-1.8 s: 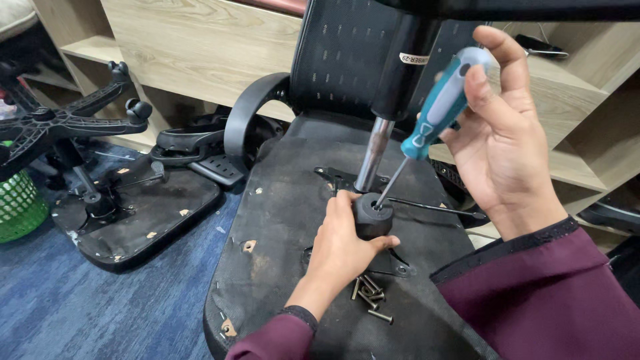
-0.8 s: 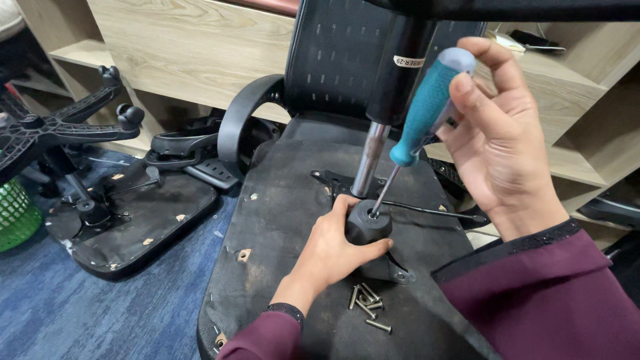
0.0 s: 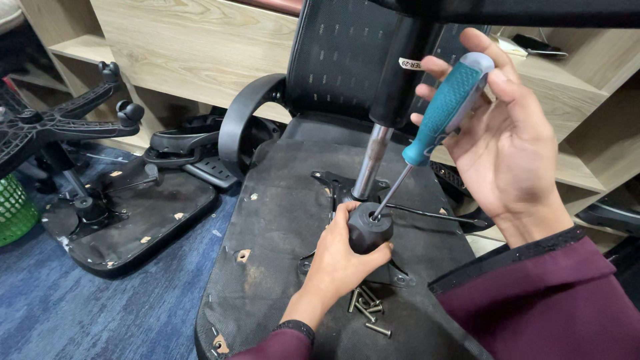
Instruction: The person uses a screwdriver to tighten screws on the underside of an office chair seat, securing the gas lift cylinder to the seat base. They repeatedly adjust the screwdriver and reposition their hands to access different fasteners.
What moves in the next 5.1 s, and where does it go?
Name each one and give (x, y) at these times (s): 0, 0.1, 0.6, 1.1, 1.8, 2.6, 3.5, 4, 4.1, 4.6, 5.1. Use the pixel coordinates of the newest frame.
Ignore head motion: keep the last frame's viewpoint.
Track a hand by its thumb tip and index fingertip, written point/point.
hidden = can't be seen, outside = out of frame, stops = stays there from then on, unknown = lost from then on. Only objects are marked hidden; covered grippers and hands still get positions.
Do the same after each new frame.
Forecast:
left hand: (389, 249)/(361, 208) (386, 250)/(365, 208) (393, 250)/(358, 199) (383, 251)/(373, 196) (389, 242)/(374, 208) (384, 247)/(378, 214) (386, 248)/(377, 209) (398, 231)/(372, 207) (397, 232)/(373, 208) (394, 238)/(378, 211) (393, 237)/(377, 210)
right hand: (489, 79)/(471, 41) (482, 81)/(469, 42) (480, 79)/(477, 41) (468, 92)/(474, 41) (479, 71)/(476, 38) (462, 86)/(478, 37) (450, 94)/(462, 37) (458, 83)/(459, 36) (446, 96)/(458, 44) (458, 86)/(457, 54) (498, 84)/(474, 39)

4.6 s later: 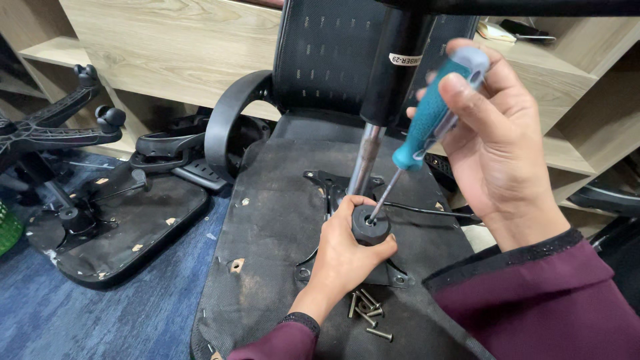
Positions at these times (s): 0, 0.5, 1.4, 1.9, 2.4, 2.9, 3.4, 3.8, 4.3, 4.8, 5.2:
left hand: (391, 238)/(374, 211) (390, 238)/(372, 209) (392, 237)/(372, 209) (390, 238)/(371, 210) (392, 237)/(369, 207) (368, 222)/(376, 205) (360, 215)/(367, 206) (375, 229)/(371, 205) (385, 235)/(373, 212) stops
right hand: (454, 81)/(451, 44) (497, 78)/(469, 28) (438, 86)/(474, 50) (435, 87)/(467, 34) (458, 81)/(464, 48) (468, 83)/(478, 23) (461, 76)/(468, 25) (480, 68)/(453, 39) (478, 69)/(464, 25) (473, 67)/(471, 29) (474, 71)/(469, 21)

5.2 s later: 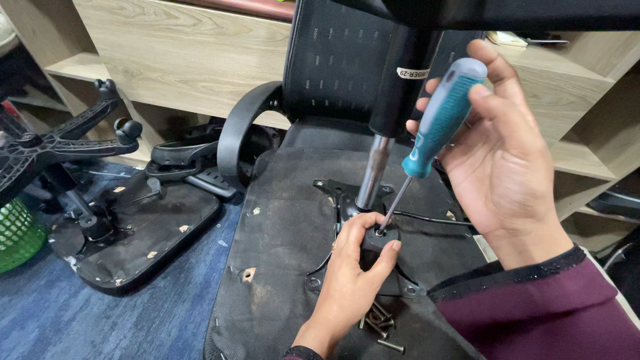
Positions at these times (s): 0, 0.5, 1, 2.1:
teal and grey screwdriver: (428, 144) (442, 149) (434, 147) (431, 149)
right hand: (480, 87)/(475, 38) (522, 87)/(484, 55) (439, 113)/(486, 66) (484, 108)/(479, 43)

